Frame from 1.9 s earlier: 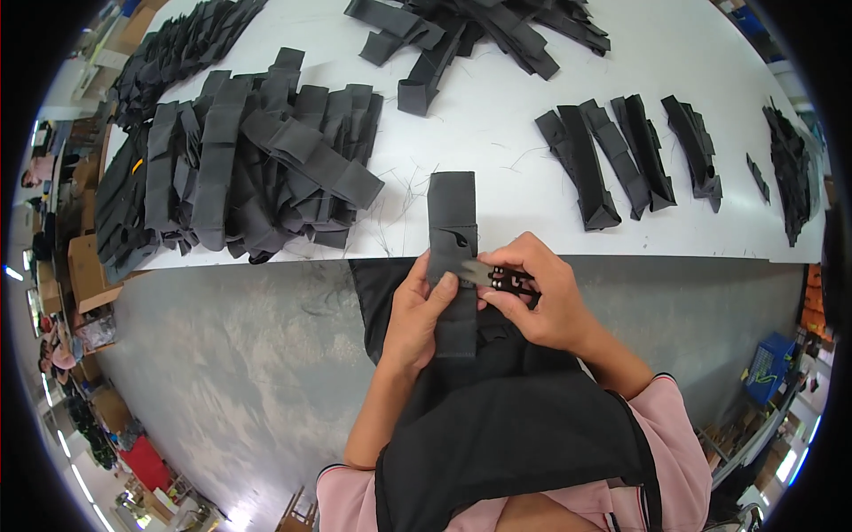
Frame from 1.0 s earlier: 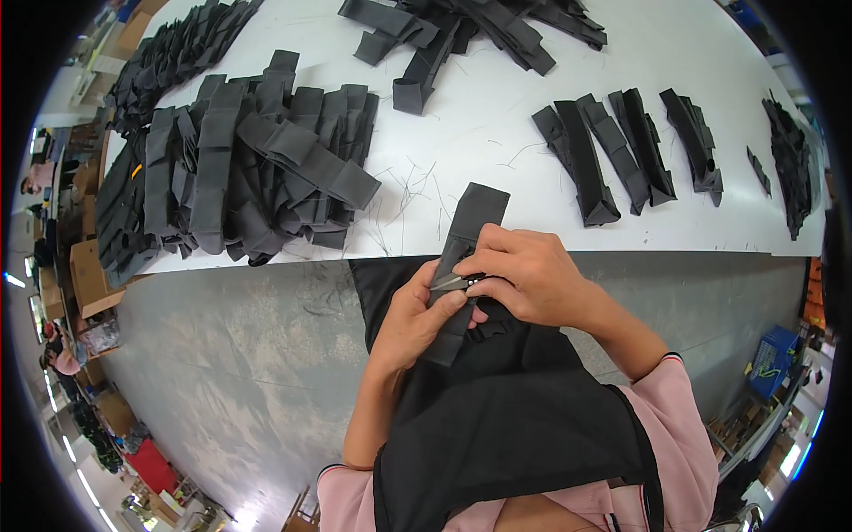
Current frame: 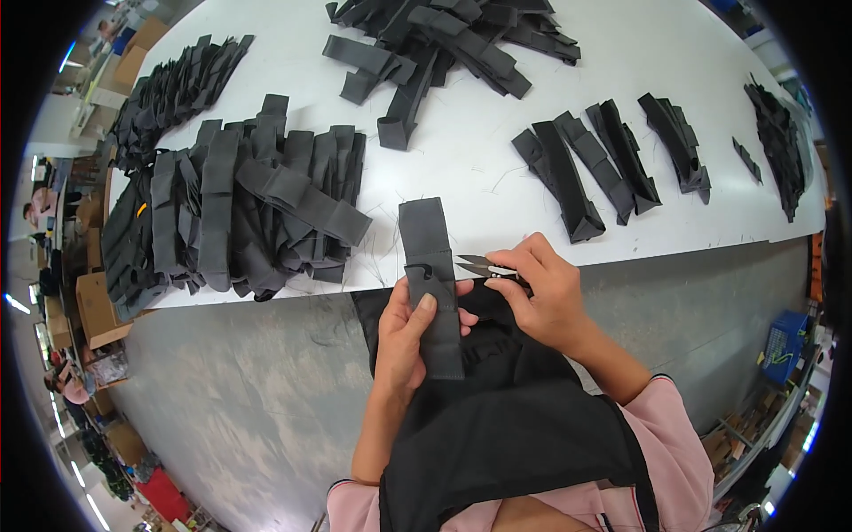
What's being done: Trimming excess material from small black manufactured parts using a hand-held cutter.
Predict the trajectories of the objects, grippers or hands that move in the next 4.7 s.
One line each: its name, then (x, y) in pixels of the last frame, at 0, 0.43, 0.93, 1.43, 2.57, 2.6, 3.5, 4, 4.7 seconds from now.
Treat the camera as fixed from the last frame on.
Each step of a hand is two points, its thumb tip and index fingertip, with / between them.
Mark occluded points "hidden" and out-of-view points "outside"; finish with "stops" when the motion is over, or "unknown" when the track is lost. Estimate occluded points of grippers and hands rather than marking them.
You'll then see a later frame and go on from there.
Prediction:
dark gray fabric strip: (431, 287) (435, 288) (444, 291) (451, 288) (394, 240) (394, 241) (378, 245) (387, 239) (392, 247)
black thread snips: (495, 271) (486, 266) (475, 272) (464, 270) (484, 320) (484, 321) (465, 321) (472, 297) (484, 321)
left hand: (431, 292)/(438, 274) (435, 296)/(440, 275) (444, 302)/(428, 261) (452, 305)/(436, 266) (376, 238)/(398, 226) (376, 237)/(398, 226) (362, 240)/(372, 227) (374, 236)/(388, 221) (383, 235)/(393, 227)
right hand: (495, 280)/(497, 258) (492, 272)/(486, 253) (475, 275)/(472, 256) (478, 276)/(464, 257) (483, 329)/(480, 308) (483, 328)/(480, 309) (465, 331)/(464, 310) (466, 317)/(465, 280) (474, 336)/(474, 310)

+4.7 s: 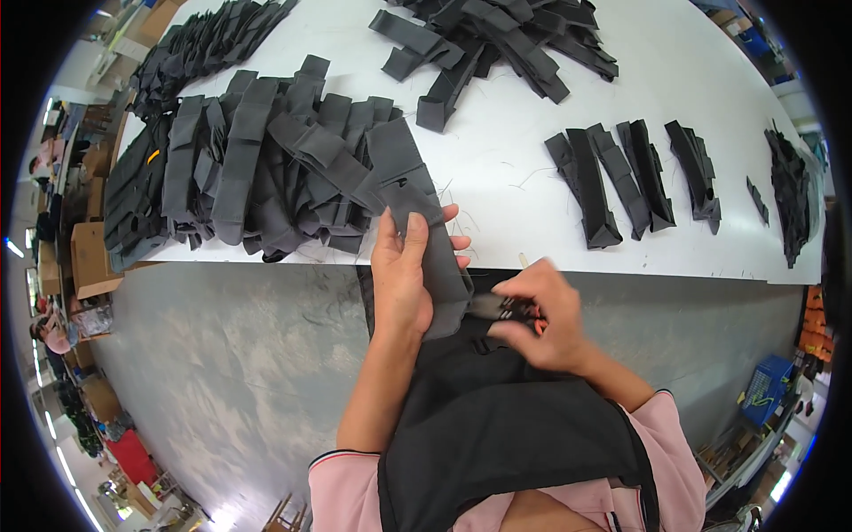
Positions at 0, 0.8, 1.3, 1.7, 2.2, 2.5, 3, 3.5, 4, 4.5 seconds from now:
dark gray fabric strip: (422, 222) (441, 227) (441, 229) (440, 231) (474, 269) (474, 279) (449, 316) (453, 310) stops
black thread snips: (506, 309) (504, 290) (486, 298) (482, 297) (490, 257) (515, 209) (513, 251) (511, 289) (505, 288) (517, 285)
left hand: (417, 207)/(424, 203) (439, 219)/(447, 210) (429, 220)/(443, 210) (425, 220)/(445, 212) (473, 298)/(449, 234) (474, 298)/(467, 270) (461, 299)/(452, 274) (461, 293)/(455, 261) (462, 297)/(457, 266) (462, 299)/(461, 276)
right hand: (494, 323)/(499, 296) (509, 300)/(504, 285) (493, 310)/(495, 294) (486, 306)/(483, 291) (490, 256)/(482, 234) (491, 207)/(491, 217) (492, 261)/(496, 244) (506, 300)/(510, 274) (503, 298)/(507, 277) (509, 294)/(511, 273)

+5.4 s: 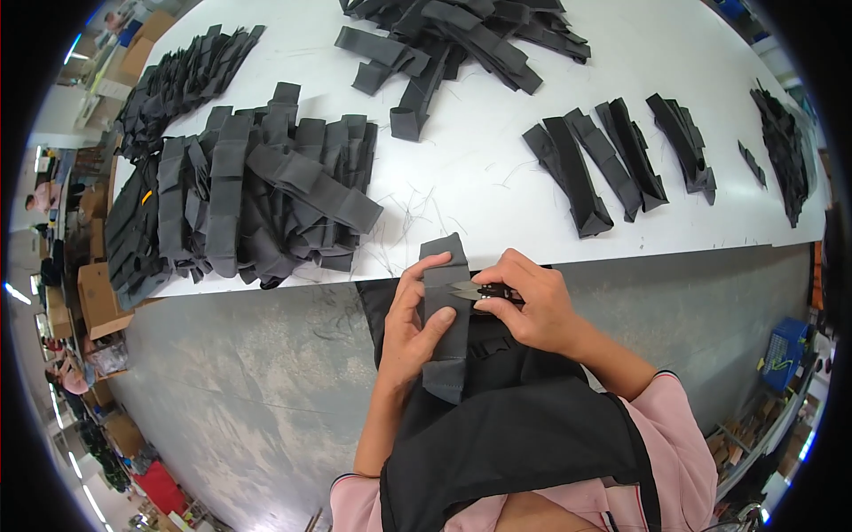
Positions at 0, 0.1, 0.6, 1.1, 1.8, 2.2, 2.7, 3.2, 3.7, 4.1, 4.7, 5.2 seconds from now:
dark gray fabric strip: (447, 319) (450, 320) (448, 288) (450, 274) (438, 280) (442, 284) (449, 286) (454, 306) (441, 292) (436, 296) stops
black thread snips: (486, 291) (481, 291) (498, 257) (507, 268) (500, 268) (486, 270) (498, 278) (488, 291) (486, 267) (497, 305) stops
left hand: (454, 309)/(452, 294) (458, 311)/(457, 294) (437, 236)/(444, 235) (401, 244)/(416, 230) (439, 282)/(440, 269) (450, 286)/(446, 277) (453, 290)/(455, 272) (456, 293)/(461, 287) (428, 274)/(432, 287) (418, 278)/(422, 271) stops
right hand: (482, 300)/(484, 281) (481, 300)/(482, 280) (488, 276)/(492, 252) (481, 276)/(485, 277) (491, 279)/(499, 255) (485, 279)/(486, 261) (487, 294)/(480, 263) (471, 302)/(466, 281) (476, 274)/(475, 256) (494, 315)/(492, 291) stops

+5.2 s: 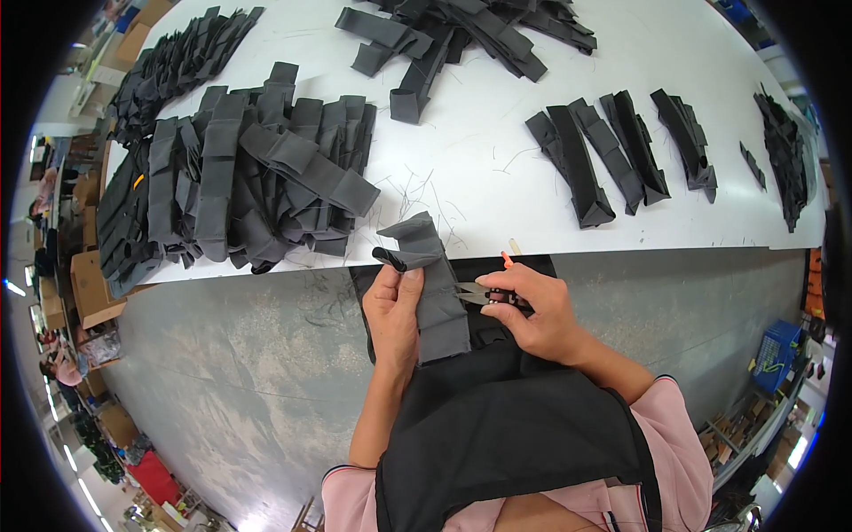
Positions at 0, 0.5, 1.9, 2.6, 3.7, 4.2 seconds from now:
left hand: (415, 267)/(422, 254) (414, 264)/(424, 261) (432, 264)/(437, 281) (429, 264)/(426, 290) (436, 266)/(443, 272) (433, 264)/(438, 272)
right hand: (489, 305)/(485, 280) (487, 304)/(485, 286) (492, 308)/(478, 287) (498, 296)/(492, 279) stops

